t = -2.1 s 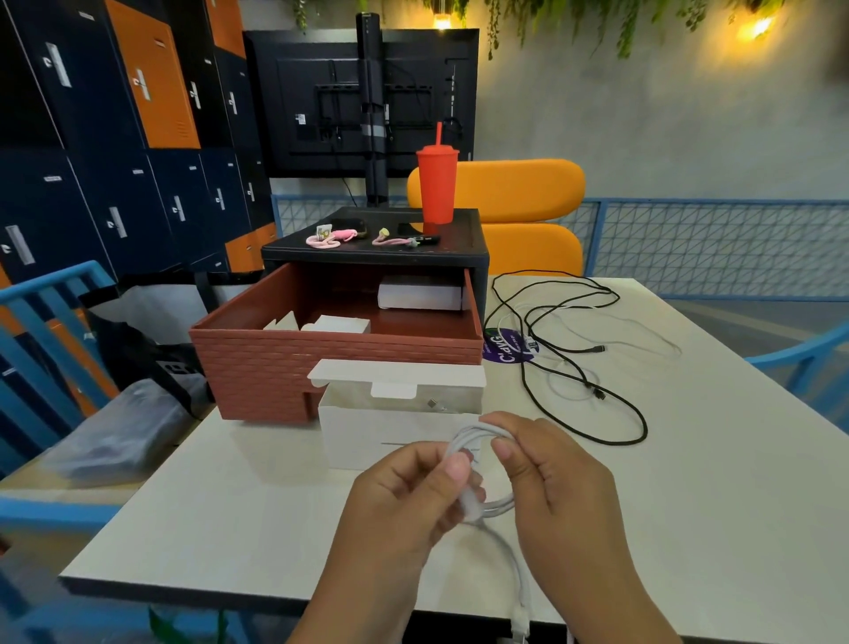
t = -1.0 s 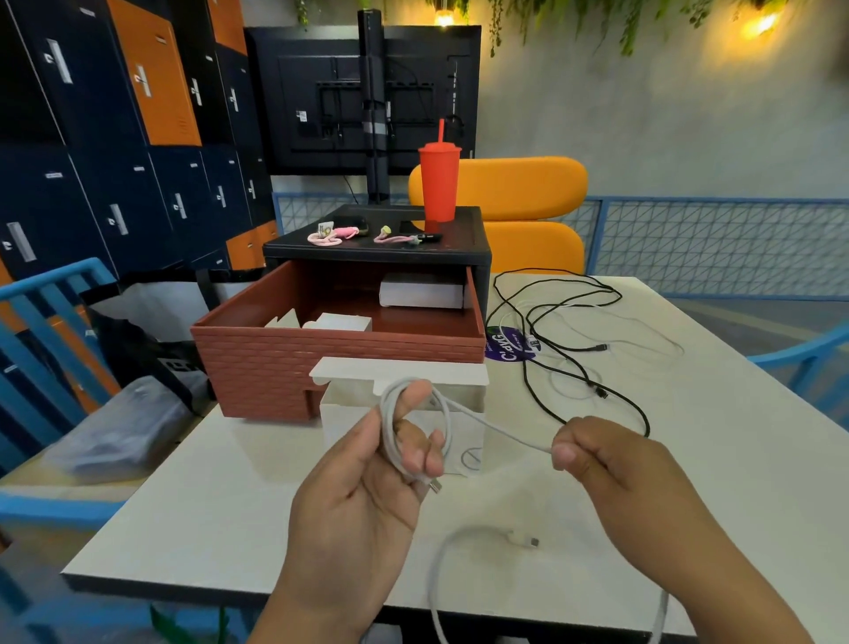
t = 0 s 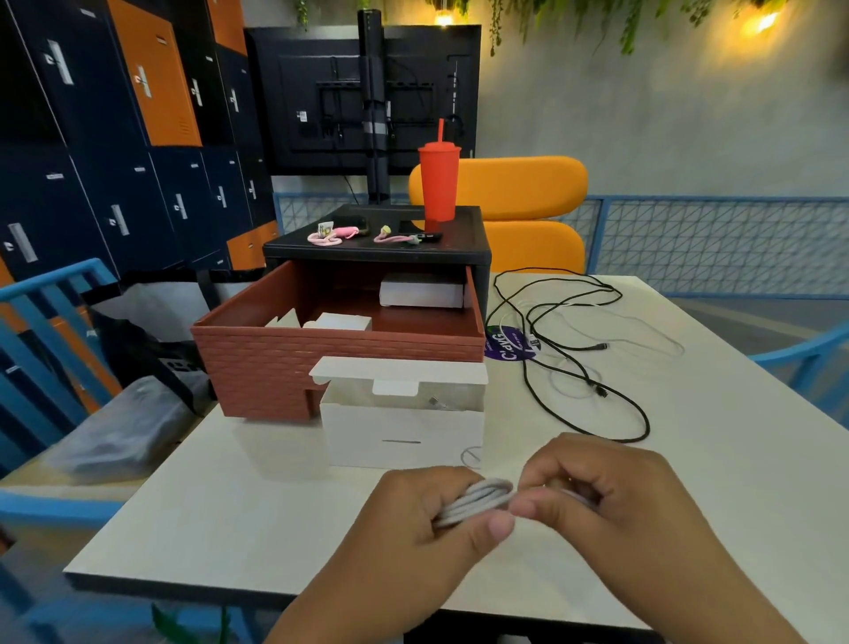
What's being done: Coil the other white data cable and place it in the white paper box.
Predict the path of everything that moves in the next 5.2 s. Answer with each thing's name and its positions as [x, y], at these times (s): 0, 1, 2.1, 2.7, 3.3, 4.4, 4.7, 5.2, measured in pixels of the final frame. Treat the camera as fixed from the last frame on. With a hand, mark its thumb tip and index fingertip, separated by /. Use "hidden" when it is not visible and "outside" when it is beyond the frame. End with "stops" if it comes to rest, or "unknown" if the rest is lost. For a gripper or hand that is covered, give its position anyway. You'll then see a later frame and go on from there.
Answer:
coiled white data cable: [478, 499] [424, 435] [470, 495] [443, 451] [449, 463] [524, 513] [507, 521] [468, 496]
left hand: [524, 516]/[519, 512] [391, 424]/[442, 400] [510, 517]/[519, 512] [396, 428]/[445, 429] [476, 471]/[483, 435] [509, 494]/[509, 458] [472, 468]/[476, 465] [420, 432]/[449, 452]
right hand: [520, 516]/[505, 487] [501, 464]/[497, 484] [514, 450]/[515, 442] [502, 460]/[481, 439] [449, 554]/[457, 561] [529, 446]/[532, 462] [508, 434]/[511, 474] [459, 496]/[455, 485]

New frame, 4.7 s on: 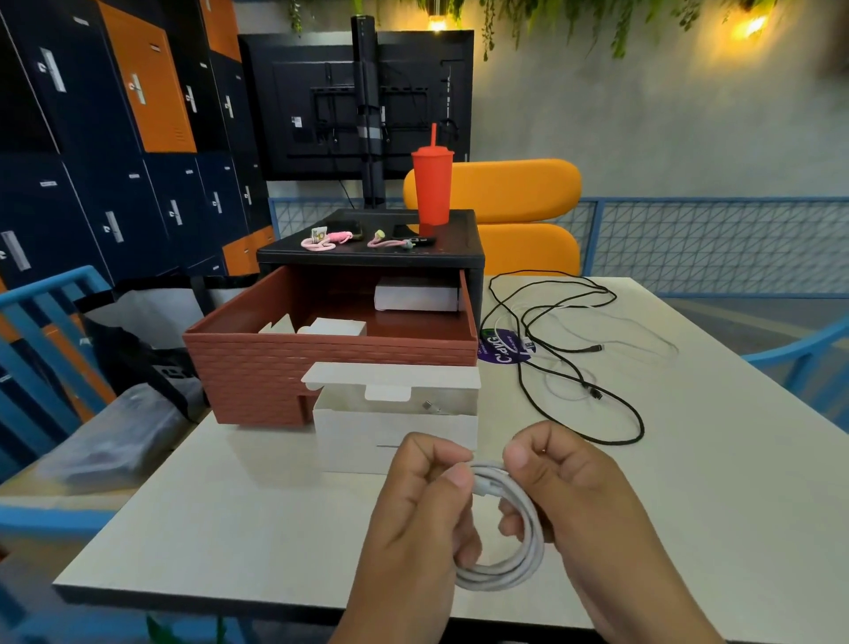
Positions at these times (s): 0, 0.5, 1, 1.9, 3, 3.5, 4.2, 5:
coiled white data cable: [499, 526] [459, 502] [461, 500] [462, 486] [471, 463] [445, 403] hidden hidden
white paper box: [394, 418] [394, 418] [394, 418] [394, 418] [436, 431] [447, 449] [447, 441] [470, 482]
left hand: [463, 473]/[468, 470] [412, 438]/[440, 457] [409, 444]/[432, 446] [393, 443]/[395, 431] [428, 489]/[406, 395] [442, 501]/[410, 394] [437, 488]/[383, 380] [412, 479]/[418, 435]
right hand: [499, 438]/[502, 478] [449, 502]/[446, 490] [506, 513]/[446, 467] [472, 471]/[469, 443] [495, 450]/[488, 405] [480, 365]/[452, 357] [425, 448]/[443, 459] [536, 453]/[534, 443]

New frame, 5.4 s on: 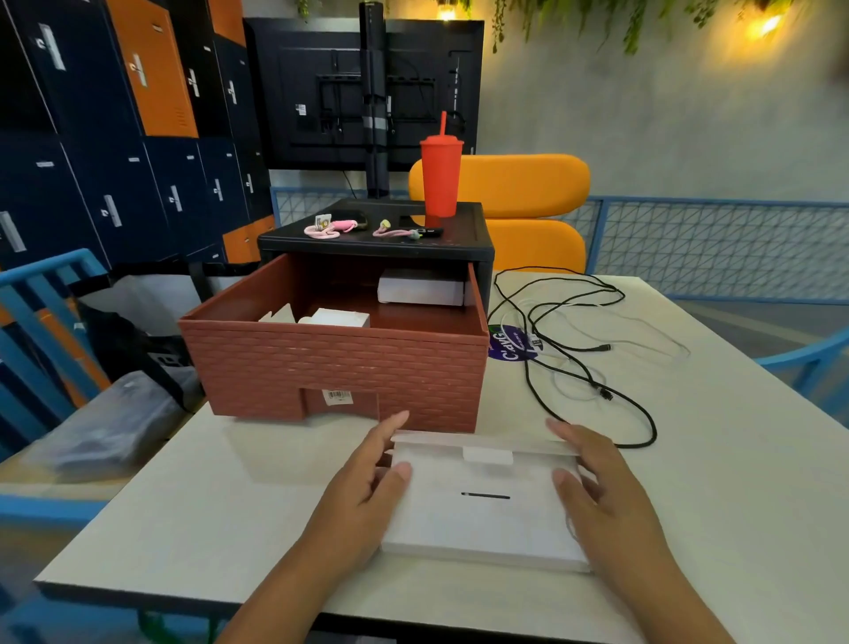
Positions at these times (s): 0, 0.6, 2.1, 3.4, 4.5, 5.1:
white paper box: [484, 502] [467, 498] [598, 453] [412, 268] hidden hidden
left hand: [410, 457]/[416, 414] [424, 478]/[415, 415] [613, 526]/[581, 390] [361, 314]/[401, 221] unknown
right hand: [549, 471]/[530, 425] [488, 460]/[503, 417] [588, 519]/[571, 351] [439, 322]/[437, 200] unknown

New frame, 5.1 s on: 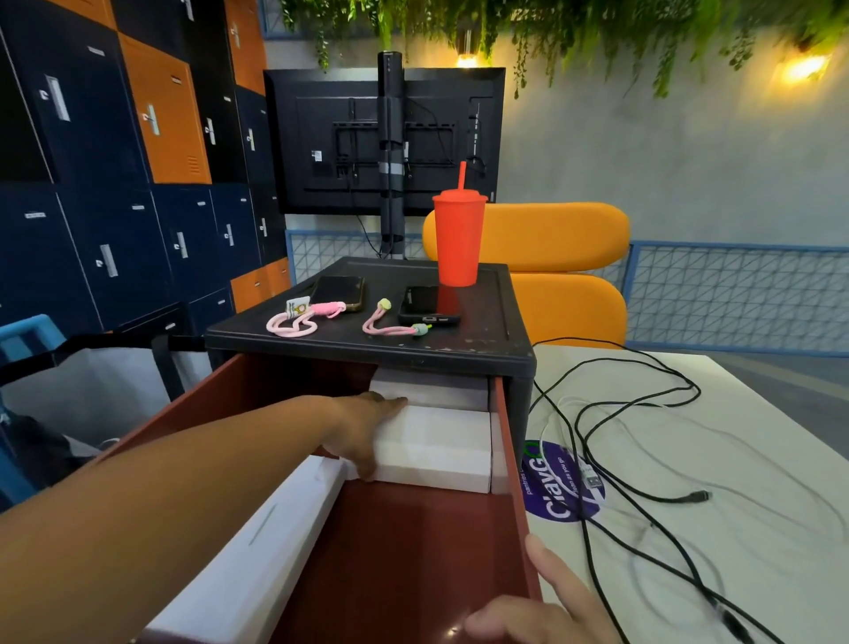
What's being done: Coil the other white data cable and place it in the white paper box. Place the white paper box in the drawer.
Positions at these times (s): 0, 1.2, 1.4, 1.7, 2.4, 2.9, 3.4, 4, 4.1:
red-brown plastic drawer: [371, 544] [371, 544] [371, 544] [305, 554] [322, 512] [340, 450] [332, 453] [326, 464] [326, 464]

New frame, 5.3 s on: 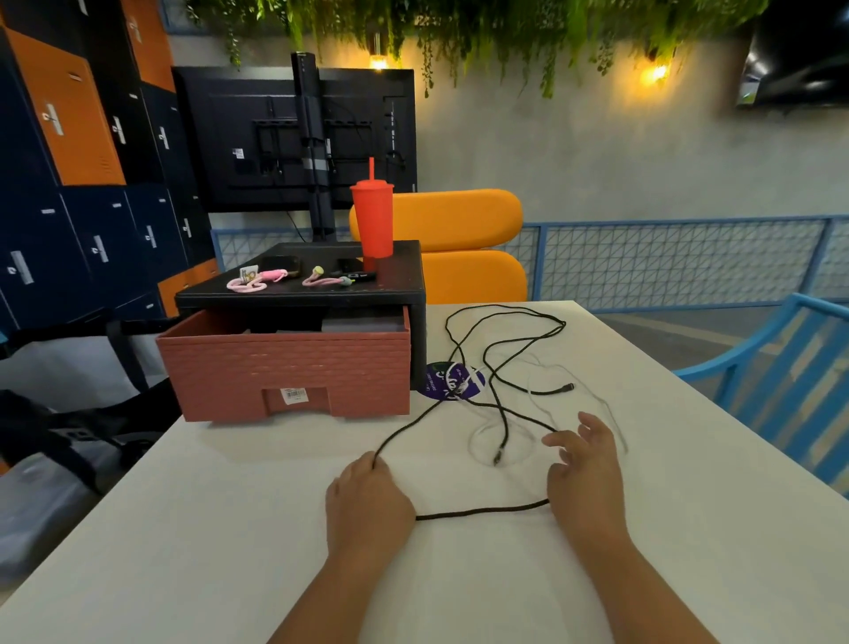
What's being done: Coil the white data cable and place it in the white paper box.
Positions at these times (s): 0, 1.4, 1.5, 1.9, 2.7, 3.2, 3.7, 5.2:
thin white USB cable: [547, 414] [548, 441] [547, 442] [448, 477] [359, 519] [415, 468] [499, 519] [401, 404]
long black cable: [484, 405] [462, 447] stops
left hand: [378, 490]/[382, 465] [487, 567]/[480, 474] [487, 548]/[479, 462] [464, 479]/[434, 421] [196, 460]/[245, 464] [230, 451]/[268, 442] [276, 437]/[301, 431] [317, 450]/[326, 410]
right hand: [571, 468]/[553, 429] [560, 444]/[559, 445] [550, 437]/[545, 456] [474, 502]/[459, 495] [563, 471]/[536, 460] [645, 380]/[638, 378] [521, 299]/[527, 281] [445, 398]/[450, 415]

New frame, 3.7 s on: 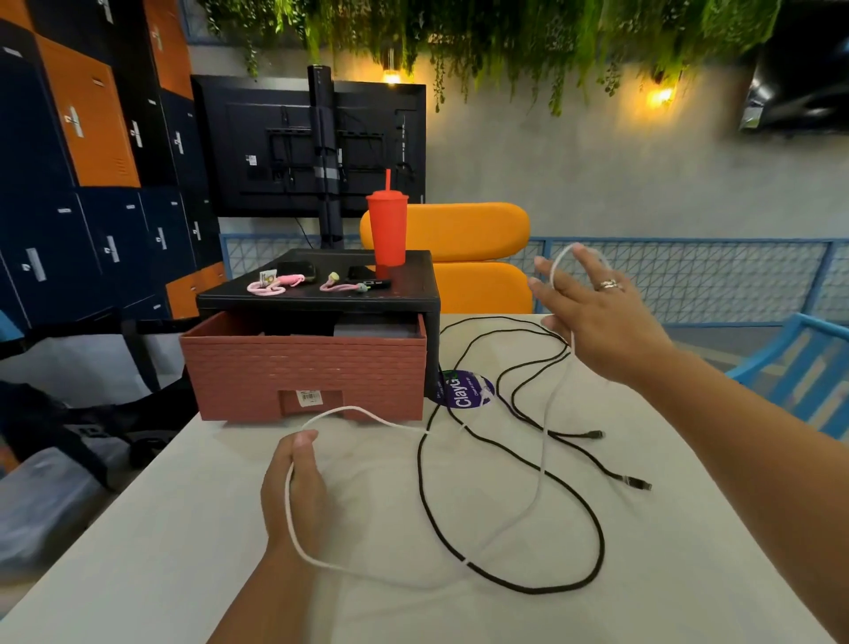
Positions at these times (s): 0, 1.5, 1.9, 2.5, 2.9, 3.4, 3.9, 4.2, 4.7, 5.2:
thin white USB cable: [511, 524] [413, 408] [408, 378] [486, 402] [442, 414] [440, 414] [456, 402] [414, 349] [436, 392] [395, 348]
left hand: [297, 435]/[319, 431] [333, 451]/[343, 412] [343, 433]/[318, 389] [475, 431]/[482, 415] [438, 430]/[448, 448] [447, 436]/[454, 449] [437, 430]/[446, 441] [411, 411]/[411, 421] [421, 412]/[428, 454] [332, 375]/[347, 349]
right hand: [539, 310]/[543, 293] [460, 404]/[464, 421] [482, 383]/[474, 401] [497, 366]/[488, 366] [467, 373]/[458, 378] [470, 375]/[465, 380] [493, 368]/[486, 370] [455, 388]/[426, 399] [441, 413]/[420, 364] [443, 402]/[426, 407]

